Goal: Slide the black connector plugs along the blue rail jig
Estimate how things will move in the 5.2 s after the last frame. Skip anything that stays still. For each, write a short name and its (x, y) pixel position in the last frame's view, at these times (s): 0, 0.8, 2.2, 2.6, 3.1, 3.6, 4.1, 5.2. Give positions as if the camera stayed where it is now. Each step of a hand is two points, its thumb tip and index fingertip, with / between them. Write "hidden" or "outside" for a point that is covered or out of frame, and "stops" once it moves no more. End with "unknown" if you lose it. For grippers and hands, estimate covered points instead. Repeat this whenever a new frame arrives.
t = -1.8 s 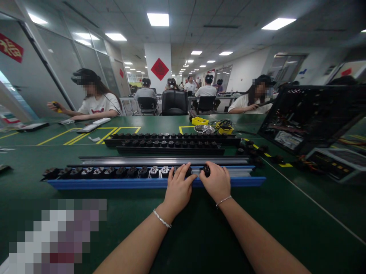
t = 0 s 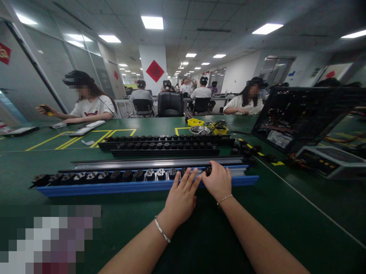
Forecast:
black connector plug: (209, 170) (211, 170) (212, 169) (212, 169) (213, 169) (214, 168) (215, 168) (218, 168)
right hand: (206, 172)/(209, 162) (209, 171)/(211, 163) (210, 170)/(212, 164) (210, 170)/(212, 165) (210, 170)/(211, 164) (212, 170)/(212, 164) (213, 170)/(213, 164) (216, 170)/(217, 164)

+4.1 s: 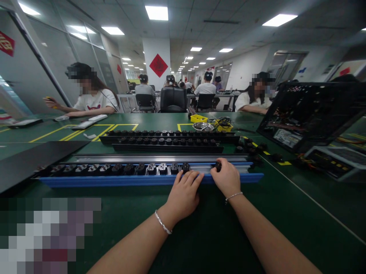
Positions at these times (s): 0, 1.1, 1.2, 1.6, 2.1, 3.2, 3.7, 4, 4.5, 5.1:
black connector plug: (218, 166) (222, 166) (222, 166) (224, 166) (224, 167) (226, 167) (228, 166) (228, 167) (230, 166) (231, 166)
right hand: (216, 168)/(216, 161) (219, 168)/(220, 161) (220, 168)/(220, 162) (221, 167)/(222, 162) (222, 168)/(222, 160) (224, 168)/(225, 160) (226, 168)/(226, 159) (226, 168)/(226, 159) (227, 168)/(229, 157) (229, 167)/(230, 157)

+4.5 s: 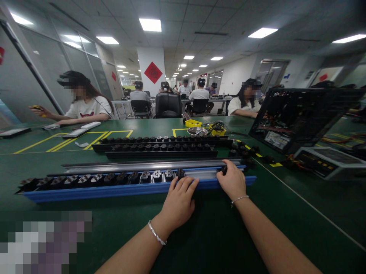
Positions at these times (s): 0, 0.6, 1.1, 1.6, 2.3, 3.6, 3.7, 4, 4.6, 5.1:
black connector plug: (224, 170) (225, 170) (227, 171) (230, 173) (230, 172) (233, 170) (232, 170) (234, 171) (235, 170) (237, 169)
right hand: (222, 172)/(223, 161) (223, 171)/(224, 161) (224, 172)/(224, 163) (225, 173)/(227, 165) (226, 173)/(228, 165) (230, 172)/(231, 163) (231, 173)/(231, 162) (231, 172)/(231, 163) (233, 172)/(233, 163) (233, 172)/(234, 164)

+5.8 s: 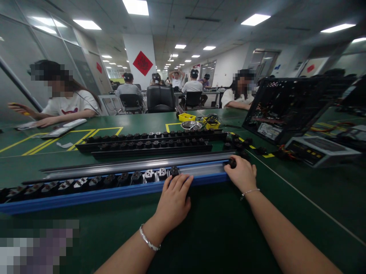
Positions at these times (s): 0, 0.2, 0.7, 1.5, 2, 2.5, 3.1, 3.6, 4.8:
black connector plug: (232, 163) (233, 163) (234, 162) (237, 162) (240, 161) (242, 162) (243, 162) (259, 161) (270, 171)
left hand: (186, 196)/(194, 177) (186, 196)/(194, 177) (186, 196)/(194, 177) (186, 196)/(194, 177) (186, 196)/(194, 177) (186, 196)/(194, 177) (186, 196)/(194, 177) (185, 196)/(194, 177) (163, 178)/(161, 167)
right hand: (229, 165)/(229, 158) (229, 165)/(230, 157) (230, 165)/(232, 157) (234, 164)/(234, 155) (236, 164)/(237, 154) (237, 164)/(238, 154) (238, 164)/(239, 154) (253, 163)/(256, 155) (172, 174)/(172, 165)

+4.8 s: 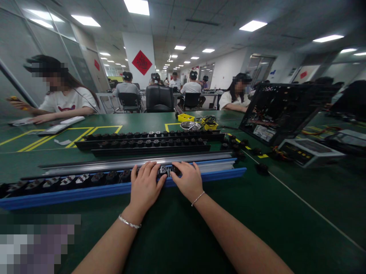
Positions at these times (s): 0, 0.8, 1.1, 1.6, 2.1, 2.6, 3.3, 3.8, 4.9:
black connector plug: (176, 170) (182, 169) (183, 168) (186, 168) (190, 168) (192, 168) (194, 168) (195, 168) (197, 167)
right hand: (172, 172)/(171, 164) (179, 171)/(178, 163) (181, 170)/(181, 163) (184, 170)/(183, 163) (188, 169)/(187, 162) (190, 169)/(189, 162) (192, 168)/(191, 162) (194, 168)/(193, 162) (195, 168)/(196, 165)

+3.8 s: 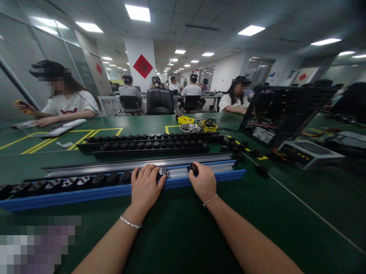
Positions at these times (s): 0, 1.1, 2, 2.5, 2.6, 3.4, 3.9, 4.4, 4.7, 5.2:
black connector plug: (194, 170) (197, 169) (199, 168) (201, 169) (201, 169) (204, 168) (206, 167) stops
right hand: (193, 170)/(192, 164) (195, 170)/(195, 167) (195, 169)/(197, 165) (198, 169)/(199, 166) (198, 169)/(200, 167) (201, 168)/(203, 164) (203, 168)/(204, 164) (204, 168)/(205, 164) (205, 168)/(205, 162) (205, 168)/(207, 161)

